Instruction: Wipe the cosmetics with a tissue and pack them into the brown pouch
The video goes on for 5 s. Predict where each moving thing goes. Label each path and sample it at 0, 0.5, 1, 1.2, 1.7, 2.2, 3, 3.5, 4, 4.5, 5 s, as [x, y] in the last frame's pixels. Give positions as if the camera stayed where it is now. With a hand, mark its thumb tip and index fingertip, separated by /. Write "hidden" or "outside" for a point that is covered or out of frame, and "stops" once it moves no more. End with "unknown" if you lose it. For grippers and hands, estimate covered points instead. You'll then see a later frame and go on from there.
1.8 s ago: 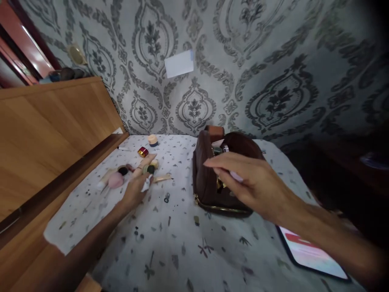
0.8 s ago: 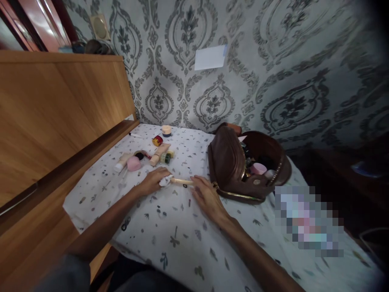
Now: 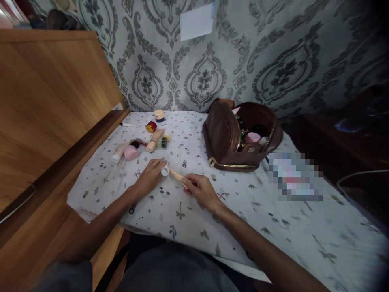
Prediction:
white tissue: [165, 170] [185, 184] [123, 150] [118, 156] [116, 161] [148, 172] [151, 169] hidden hidden hidden hidden
slim beige tube with silver cap: [176, 175] [171, 167] [166, 159] [168, 160] [166, 166] stops
wide cream tube with white cap: [119, 152] [119, 152] [119, 152] [119, 152] [129, 151] [168, 190] [166, 183] [175, 186] [177, 187] [177, 186] [166, 181]
left hand: [157, 171]/[168, 162] [177, 182]/[192, 173] [122, 154]/[123, 143] [120, 157]/[117, 152] [123, 161]/[120, 163] [150, 176]/[158, 170] [149, 172]/[150, 176] [167, 182]/[169, 172] [170, 183]/[177, 181] [171, 185]/[177, 181] [153, 178]/[160, 173]
right hand: [182, 179]/[182, 187] [185, 178]/[186, 186] [176, 164]/[175, 171] [175, 165]/[173, 168] [174, 167]/[171, 159] [174, 200]/[167, 185] [177, 195]/[173, 184] [179, 192]/[178, 185] [177, 196]/[180, 167] [179, 196]/[177, 173] [177, 187]/[175, 186]

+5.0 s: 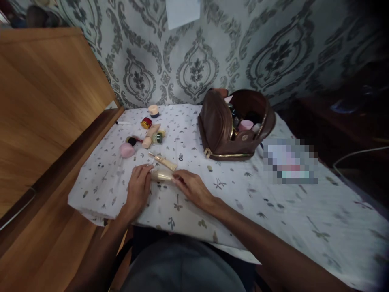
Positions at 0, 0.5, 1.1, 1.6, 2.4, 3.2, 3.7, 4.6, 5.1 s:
white tissue: hidden [173, 177] [157, 183] [171, 183] [238, 88] [230, 97] [230, 97] [230, 92] [181, 118]
wide cream tube with white cap: [162, 175] [154, 171] [155, 164] [165, 153] [349, 53] [250, 84] hidden hidden hidden
left hand: [149, 174]/[156, 168] [168, 181]/[175, 175] [153, 165]/[157, 165] [178, 171]/[173, 172] [244, 86]/[238, 92] [231, 96]/[228, 101] [233, 95]/[229, 102] [235, 93]/[231, 96] [184, 116]/[179, 115]
right hand: [174, 180]/[172, 179] [168, 168]/[173, 178] [168, 164]/[169, 175] [181, 168]/[184, 176] outside/[385, 73] [262, 67]/[263, 74] unknown

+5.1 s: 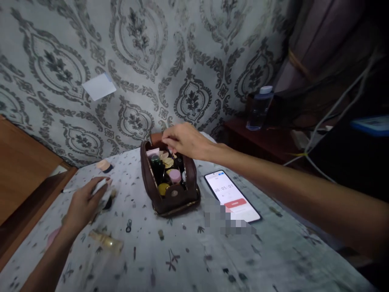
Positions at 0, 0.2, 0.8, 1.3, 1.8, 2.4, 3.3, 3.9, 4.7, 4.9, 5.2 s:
white tissue: [108, 183] [78, 204] [97, 250] [104, 247] [119, 242] [97, 235] [69, 249] [89, 269] [96, 266] [93, 279] outside
slim beige tube with silver cap: [106, 241] [106, 241] [106, 241] [113, 251] [97, 242] [103, 257] [95, 252] [94, 230] [98, 227] [105, 239] [111, 246]
left hand: [107, 183]/[109, 179] [85, 202]/[88, 202] [96, 244]/[104, 234] [101, 247]/[107, 242] [113, 242]/[121, 238] [99, 232]/[104, 234] [63, 225]/[79, 233] [89, 253]/[106, 249] [103, 246]/[106, 249] unknown
right hand: [168, 140]/[167, 148] [161, 167]/[162, 177] [119, 266]/[116, 267] [112, 264]/[114, 255] [121, 262]/[118, 267] [113, 266]/[115, 279] [92, 272]/[108, 274] [95, 270]/[110, 281] [109, 264]/[111, 272] [98, 262]/[105, 255] [97, 262]/[110, 252]

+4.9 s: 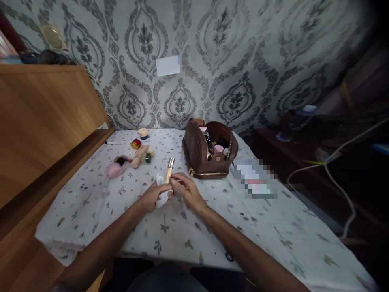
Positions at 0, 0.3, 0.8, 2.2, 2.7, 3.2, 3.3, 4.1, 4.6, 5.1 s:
white tissue: [162, 191] [165, 199] [172, 198] hidden hidden [192, 155] [189, 157] [148, 123] [150, 129] [171, 159]
slim beige tube with silver cap: [169, 173] [176, 177] [193, 164] [208, 133] hidden hidden hidden hidden hidden hidden
peach and navy jar: [143, 133] [143, 133] [143, 133] [143, 133] [143, 133] [143, 133] [143, 133] [143, 133] [147, 135] [174, 167]
right hand: [172, 180]/[169, 181] [175, 178]/[175, 179] [191, 170]/[182, 177] [205, 125]/[204, 125] [207, 132]/[204, 131] [207, 132]/[200, 132] [208, 131]/[201, 132] [213, 117]/[209, 117] [246, 161]/[231, 149] [190, 178]/[182, 170]

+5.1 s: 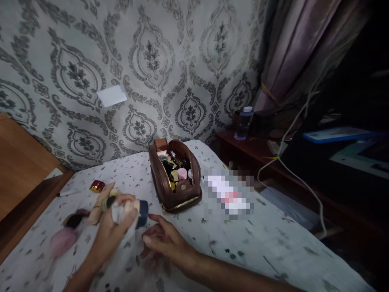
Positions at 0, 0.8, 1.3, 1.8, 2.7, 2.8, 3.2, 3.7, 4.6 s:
white tissue: [120, 214] [132, 254] [134, 249] [141, 245] [125, 239] [144, 246] [139, 241] [152, 245] hidden
peach and navy jar: [136, 213] [147, 248] [145, 244] [153, 239] [149, 239] [150, 247] [151, 241] [153, 250] [146, 240]
left hand: [134, 205]/[133, 202] [135, 223]/[143, 225] [140, 233]/[144, 229] [150, 257]/[145, 217] [124, 234]/[130, 224] [138, 252]/[147, 241] [139, 233]/[145, 231] [147, 247]/[152, 246] unknown
right hand: [143, 240]/[144, 216] [146, 258]/[143, 229] [144, 263]/[143, 223] [149, 258]/[149, 225] [151, 252]/[155, 226] [150, 255]/[154, 229] [151, 253]/[156, 232] [155, 252]/[149, 238] [145, 257]/[152, 229]

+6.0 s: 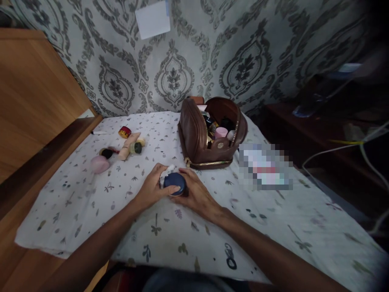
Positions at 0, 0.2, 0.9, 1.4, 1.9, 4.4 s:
white tissue: [167, 173] [168, 176] [185, 194] [171, 181] [163, 182] hidden
peach and navy jar: [174, 183] [179, 180] [180, 186] [180, 190] [176, 187] hidden
left hand: [180, 186]/[175, 171] [178, 188]/[177, 165] [179, 194]/[194, 182] [177, 184]/[171, 186] [170, 171]/[164, 190] unknown
right hand: [172, 197]/[173, 175] [174, 190]/[176, 173] [178, 192]/[179, 182] [176, 195]/[178, 184] [174, 197]/[174, 177] [213, 113]/[198, 107]

